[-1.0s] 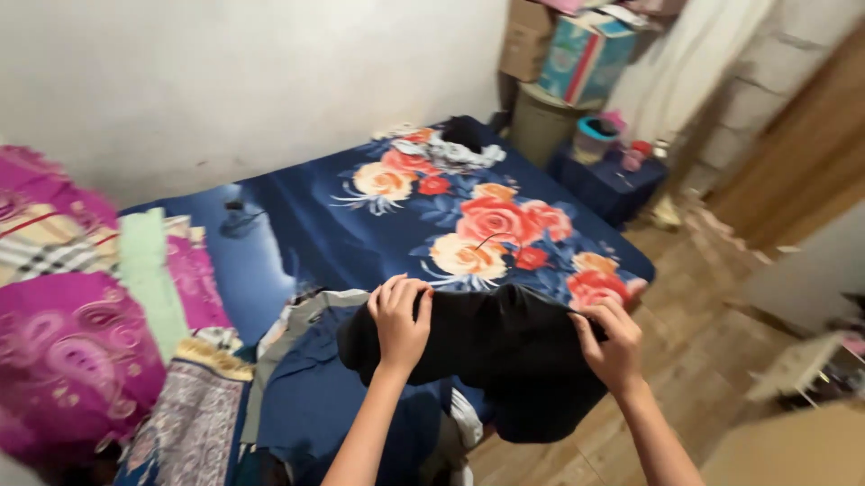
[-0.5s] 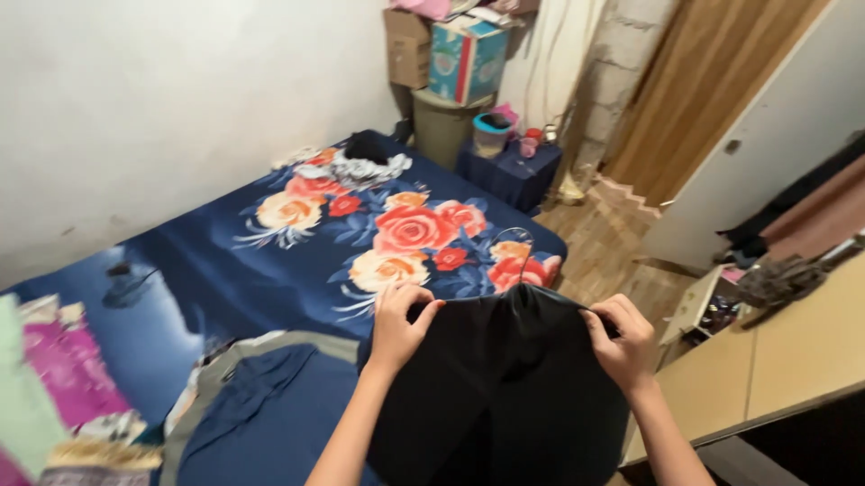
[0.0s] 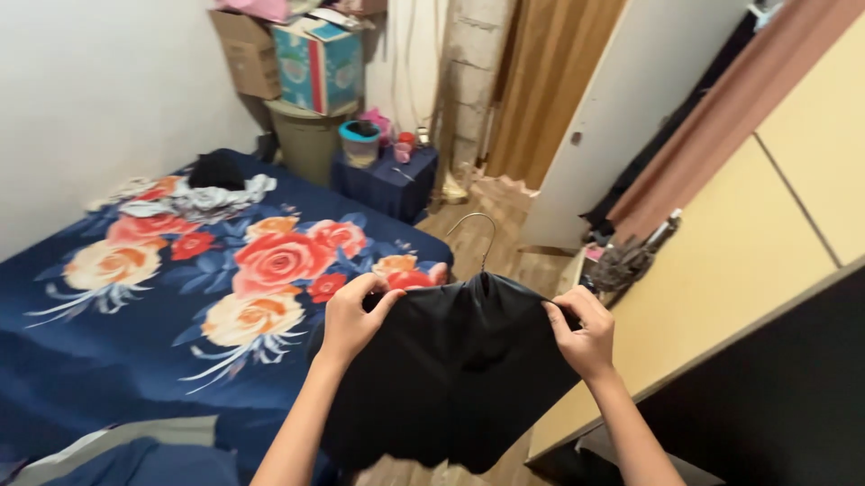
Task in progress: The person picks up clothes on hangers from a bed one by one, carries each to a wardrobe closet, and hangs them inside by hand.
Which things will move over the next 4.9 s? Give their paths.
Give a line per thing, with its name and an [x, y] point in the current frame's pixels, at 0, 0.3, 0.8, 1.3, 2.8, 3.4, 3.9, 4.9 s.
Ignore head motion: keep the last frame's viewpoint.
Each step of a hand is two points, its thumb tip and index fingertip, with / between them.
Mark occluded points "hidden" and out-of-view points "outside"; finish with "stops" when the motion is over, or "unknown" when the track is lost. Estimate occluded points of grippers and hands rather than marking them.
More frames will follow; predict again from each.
black garment on a wire hanger: [453, 367] [515, 319] [523, 215] [540, 168] [630, 106] [637, 98] [687, 108] [697, 136]
left hand: [400, 293]/[385, 291] [458, 250]/[443, 250] [495, 170]/[482, 171] [532, 139]/[521, 140] [668, 84]/[683, 61] [685, 64]/[694, 72] [713, 78]/[730, 67] [735, 106]/[743, 96]
right hand: [548, 302]/[558, 305] [586, 271]/[595, 274] [589, 180]/[591, 173] [599, 136]/[604, 125] [676, 93]/[676, 95] [698, 65]/[697, 65] [766, 75]/[763, 80] [782, 101]/[821, 102]

